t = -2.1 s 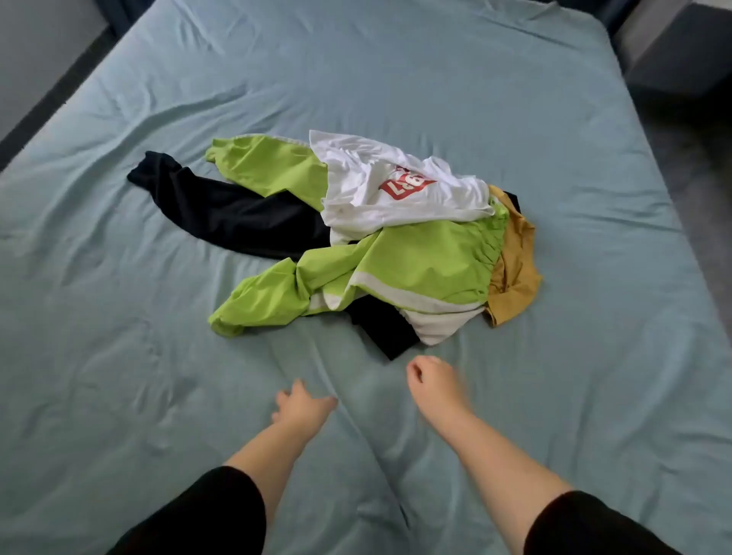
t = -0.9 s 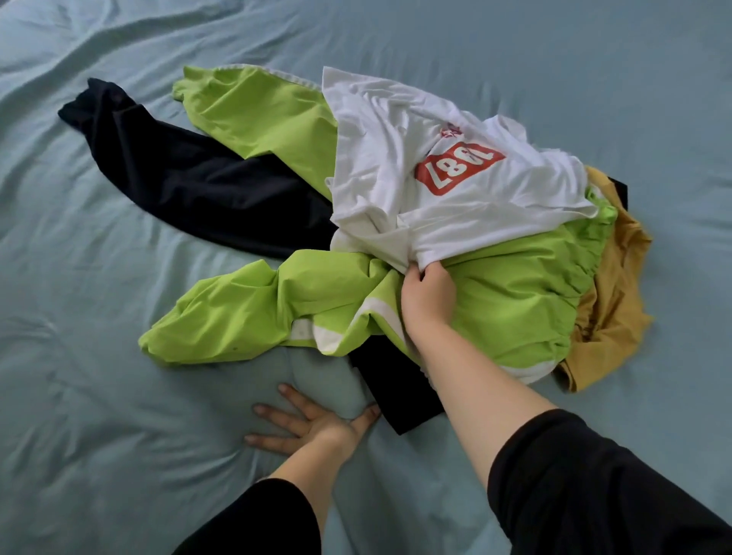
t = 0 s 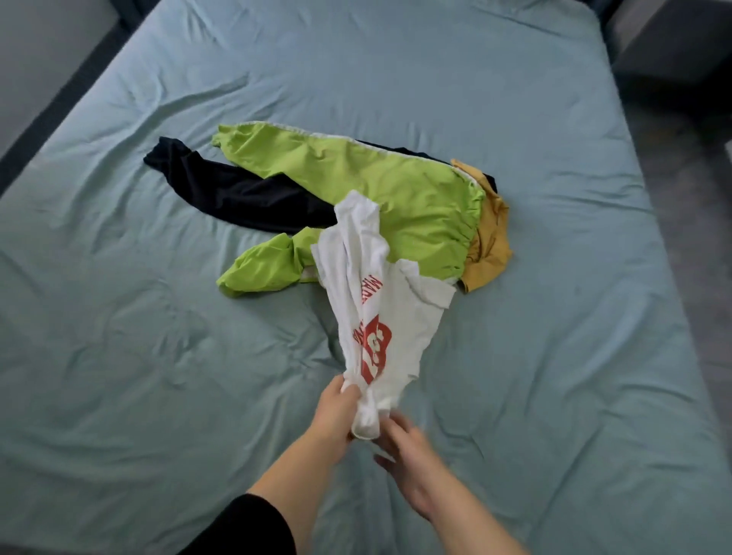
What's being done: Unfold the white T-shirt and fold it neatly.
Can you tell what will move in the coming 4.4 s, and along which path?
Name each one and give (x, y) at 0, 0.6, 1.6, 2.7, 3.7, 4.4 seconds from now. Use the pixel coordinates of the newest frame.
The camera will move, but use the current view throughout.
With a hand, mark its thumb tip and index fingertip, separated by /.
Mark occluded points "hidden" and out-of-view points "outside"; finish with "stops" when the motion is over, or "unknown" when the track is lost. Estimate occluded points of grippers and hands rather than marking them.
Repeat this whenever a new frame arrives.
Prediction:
white printed T-shirt: (375, 315) (377, 509) outside outside (389, 425) (381, 375)
left hand: (357, 399)/(368, 384) (371, 447)/(299, 407) (378, 535)/(371, 511) (341, 489)/(303, 487) (303, 346)/(309, 349) (345, 432)/(332, 437)
right hand: (375, 414)/(364, 411) (391, 522)/(355, 510) outside/(436, 537) (475, 469)/(476, 490) (465, 355)/(464, 368) (410, 439)/(418, 453)

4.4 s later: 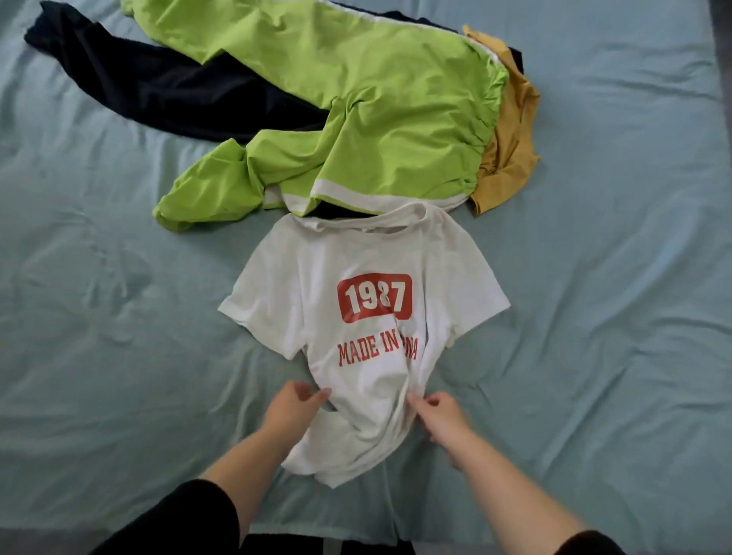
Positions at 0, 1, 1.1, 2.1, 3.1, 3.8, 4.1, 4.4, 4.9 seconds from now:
white printed T-shirt: (368, 326) (362, 372) (362, 379) (367, 385) (365, 376) (351, 363) (352, 355) (343, 350) (348, 358)
left hand: (329, 389)/(315, 393) (270, 485)/(265, 494) (260, 499)/(259, 507) (262, 495)/(253, 494) (252, 395)/(244, 393) (186, 281)/(187, 287) (184, 273)/(185, 277) (195, 284)/(200, 296) (204, 306)/(201, 301)
right hand: (406, 393)/(416, 407) (447, 504)/(448, 491) (452, 504)/(457, 494) (450, 514)/(460, 504) (332, 471)/(332, 445) (278, 368)/(283, 337) (299, 270)/(310, 243) (262, 291)/(275, 260) (242, 317)/(254, 279)

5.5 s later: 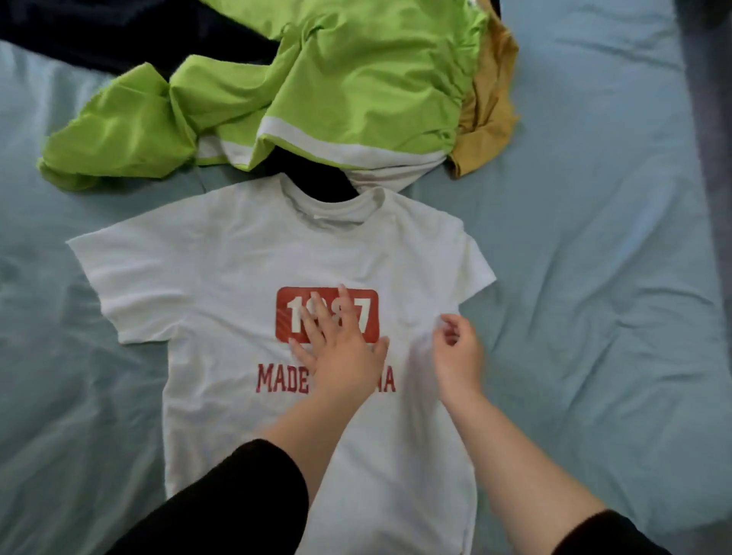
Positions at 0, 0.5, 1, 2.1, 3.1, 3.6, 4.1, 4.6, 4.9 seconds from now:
white printed T-shirt: (315, 366) (324, 352) (331, 346) (331, 357) (328, 381) (330, 383) (337, 441) (338, 436) (331, 379)
left hand: (387, 331)/(336, 283) (438, 324)/(351, 284) (440, 321)/(350, 286) (421, 346)/(364, 288) outside/(275, 548) outside/(179, 553) outside outside (132, 467)/(141, 457)
right hand: (440, 330)/(438, 318) (509, 244)/(508, 250) (490, 284)/(490, 291) (428, 368)/(437, 334) outside/(385, 532) (434, 549)/(449, 543) outside outside (493, 430)/(482, 446)

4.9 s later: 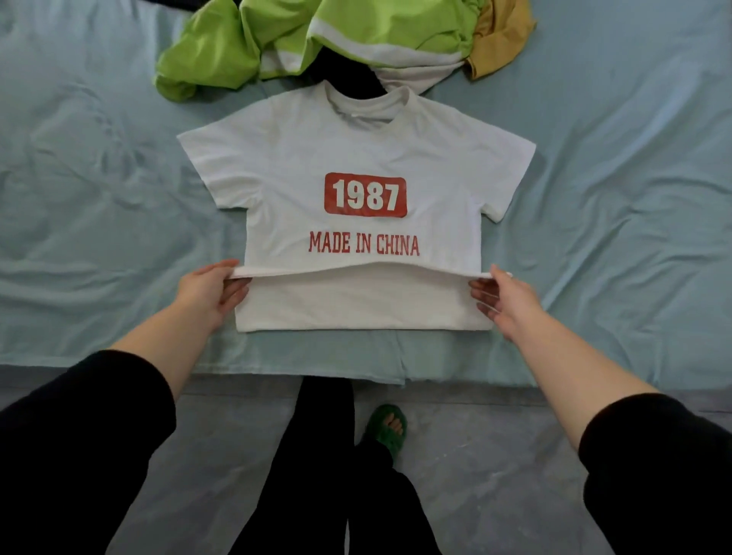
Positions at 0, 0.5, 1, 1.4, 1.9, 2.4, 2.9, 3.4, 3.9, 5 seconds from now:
white printed T-shirt: (363, 223) (360, 208) (360, 201) (364, 183) (361, 175) (361, 175) (363, 173) (360, 222) (359, 227) (422, 239)
left hand: (229, 273)/(235, 262) (281, 227)/(278, 205) (303, 194)/(292, 195) (302, 97)/(295, 103) (328, 177)/(323, 141) (318, 249)/(311, 217) (270, 237)/(273, 238) (256, 288)/(252, 287) (384, 278)/(377, 244) (543, 209)/(543, 199)
right hand: (492, 266)/(482, 276) (437, 237)/(438, 226) (417, 194)/(435, 201) (427, 105)/(431, 105) (379, 179)/(380, 147) (415, 238)/(421, 212) (447, 234)/(440, 240) (448, 298)/(452, 294) (426, 279)/(423, 252) (502, 266)/(509, 270)

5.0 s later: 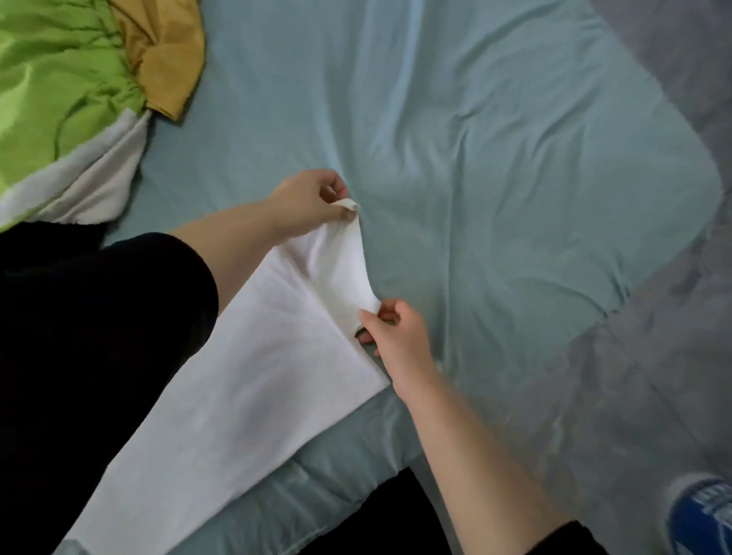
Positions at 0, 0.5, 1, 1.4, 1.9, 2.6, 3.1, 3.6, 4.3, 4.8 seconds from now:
white printed T-shirt: (234, 378) (227, 377) (212, 387) (211, 391) (201, 378) (172, 403) (130, 426) (93, 474) (109, 452) (124, 424)
left hand: (356, 213)/(345, 203) (358, 217)/(367, 199) (242, 302)/(271, 302) (225, 310)/(262, 306) (298, 330)/(283, 272) (94, 497)/(91, 470) (38, 537)/(38, 550) (43, 542)/outside (54, 525)/(43, 520) (77, 486)/(60, 489)
right hand: (363, 310)/(372, 311) (348, 309)/(374, 312) (366, 323)/(375, 319) (394, 349)/(390, 350) (351, 382)/(342, 331) (142, 463)/(156, 456) (76, 488)/(62, 458) outside (10, 427)/(4, 439) (24, 461)/(49, 474)

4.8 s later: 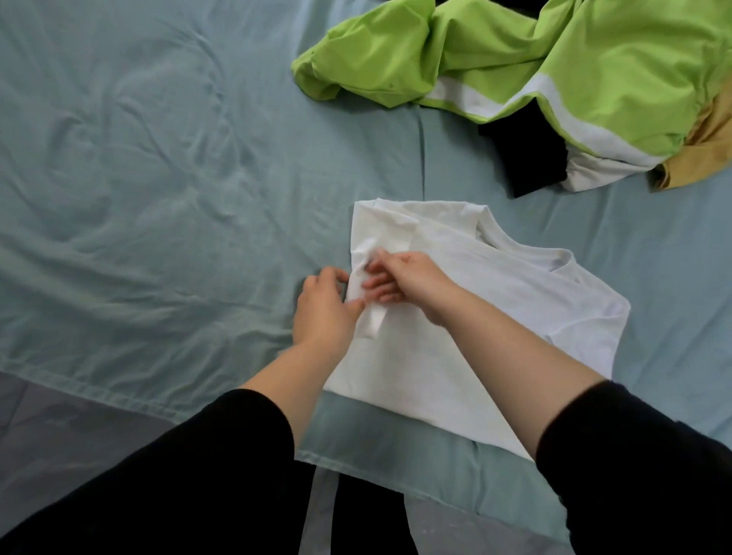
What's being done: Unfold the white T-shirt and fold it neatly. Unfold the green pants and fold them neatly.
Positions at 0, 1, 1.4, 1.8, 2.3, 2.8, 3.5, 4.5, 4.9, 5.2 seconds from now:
white printed T-shirt: (475, 320) (520, 345) (549, 354) (568, 364) (554, 356) (553, 362) (647, 345) (637, 313) stops
green pants with white stripes: (572, 52) (572, 52) (572, 52) (572, 52) (572, 52) (572, 52) (572, 52) (572, 52) (572, 34) (568, 35)
left hand: (366, 297)/(346, 282) (501, 397)/(505, 391) (590, 427)/(591, 421) (582, 379)/(579, 366) (554, 352)/(562, 287) (546, 371)/(513, 317) (654, 270)/(640, 259) (537, 277)/(480, 199) (537, 266)/(470, 193) (527, 270)/(469, 191)
right hand: (376, 250)/(367, 272) (544, 307)/(539, 308) (612, 331)/(607, 339) (660, 343)/(673, 330) (564, 340)/(590, 309) (605, 391)/(621, 381) outside (598, 300)/(603, 267) (583, 142)/(579, 133) (608, 124)/(592, 146)

